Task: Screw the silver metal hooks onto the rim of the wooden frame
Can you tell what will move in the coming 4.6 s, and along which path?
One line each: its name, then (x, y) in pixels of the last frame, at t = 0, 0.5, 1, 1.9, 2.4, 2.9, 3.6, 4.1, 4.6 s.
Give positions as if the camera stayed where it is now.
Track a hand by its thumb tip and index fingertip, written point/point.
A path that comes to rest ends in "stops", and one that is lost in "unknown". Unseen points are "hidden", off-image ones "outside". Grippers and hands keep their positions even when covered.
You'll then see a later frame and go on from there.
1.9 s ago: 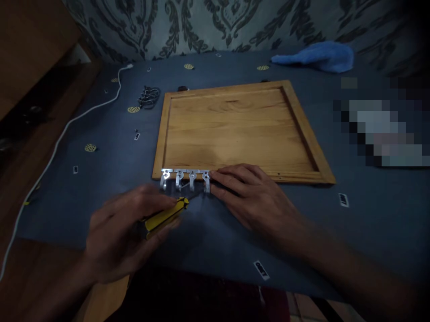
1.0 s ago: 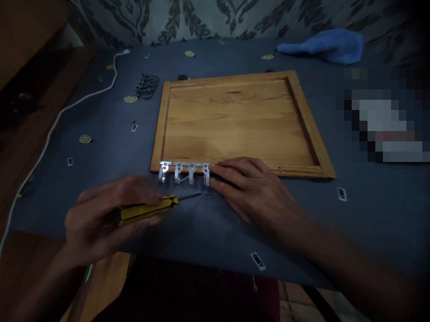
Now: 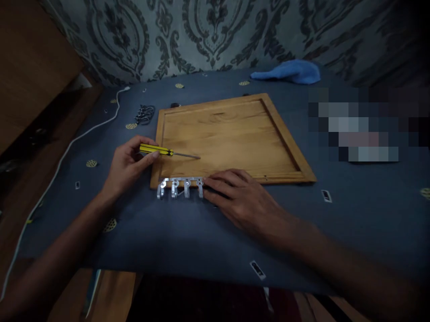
yellow and black screwdriver: (165, 152) (173, 162) stops
left hand: (160, 151)/(157, 147) (208, 227)/(215, 221) (205, 218)/(210, 222) (195, 179)/(198, 179) (197, 176)/(204, 178) (196, 173)/(203, 182) (201, 183)/(206, 168) (203, 201)/(208, 164) (203, 199)/(204, 164)

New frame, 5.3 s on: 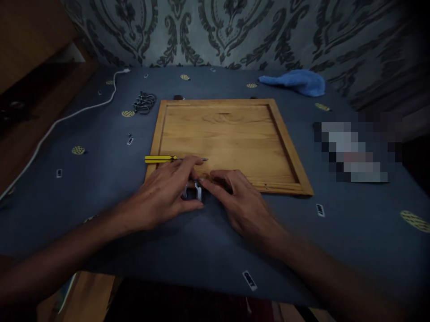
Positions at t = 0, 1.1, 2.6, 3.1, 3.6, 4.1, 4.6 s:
yellow and black screwdriver: (171, 158) (165, 157) (234, 155) (219, 158) (207, 154) (206, 161) (254, 163)
left hand: (201, 203)/(205, 166) (199, 202)/(200, 178) (198, 203)/(199, 179) (200, 202)/(201, 176) (200, 203)/(199, 180) (203, 204)/(201, 192) (202, 205)/(197, 194)
right hand: (222, 194)/(197, 181) (165, 163)/(164, 161) (226, 149)/(227, 147) (189, 160)/(210, 165) (191, 167)/(196, 163) (197, 167)/(194, 161) (239, 165)/(239, 157)

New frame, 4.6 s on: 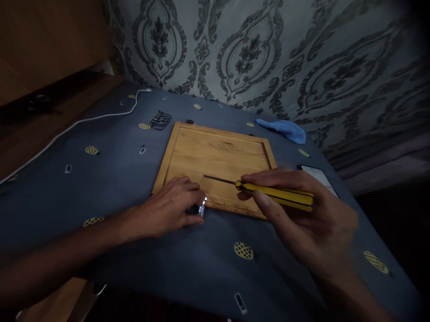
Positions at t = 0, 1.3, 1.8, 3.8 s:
yellow and black screwdriver: (259, 191) (248, 195) (234, 178) (235, 175)
left hand: (202, 220)/(199, 209) (200, 218)/(201, 198) stops
right hand: (248, 190)/(250, 184) (233, 189)/(241, 191) (212, 179)/(219, 180) (221, 184)/(230, 181)

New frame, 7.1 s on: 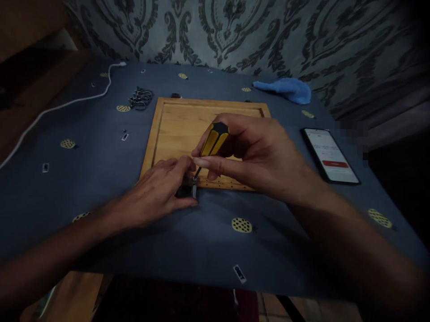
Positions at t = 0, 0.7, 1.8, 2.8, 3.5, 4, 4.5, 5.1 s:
yellow and black screwdriver: (210, 149) (209, 150) (207, 148) (217, 141) (211, 147) (211, 150) (211, 152) (214, 146)
right hand: (188, 164)/(197, 156) (194, 168)/(194, 161) (186, 166)/(203, 158) (192, 155)/(206, 152) (187, 160)/(205, 159) unknown

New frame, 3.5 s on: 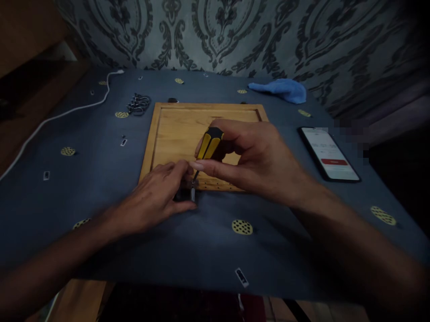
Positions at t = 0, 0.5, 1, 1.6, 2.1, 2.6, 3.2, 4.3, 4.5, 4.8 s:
yellow and black screwdriver: (206, 151) (206, 153) (206, 156) (209, 150) (208, 155) (226, 139) (226, 170) (210, 164) (213, 162) (206, 152)
small metal screw: (193, 182) (194, 183) (194, 183) (193, 183) (193, 184) (191, 192) (188, 202) (188, 196) stops

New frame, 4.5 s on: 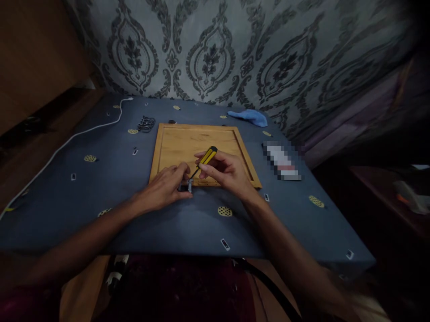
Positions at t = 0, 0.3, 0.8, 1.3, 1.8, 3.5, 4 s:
yellow and black screwdriver: (204, 161) (200, 156) (199, 159) (211, 152) (210, 158) (194, 158) (197, 161)
right hand: (197, 166)/(196, 159) (187, 161)/(196, 160) (188, 163)/(193, 163) (201, 154)/(204, 155) (201, 160)/(205, 161) (186, 163)/(192, 167) (190, 167)/(190, 166)

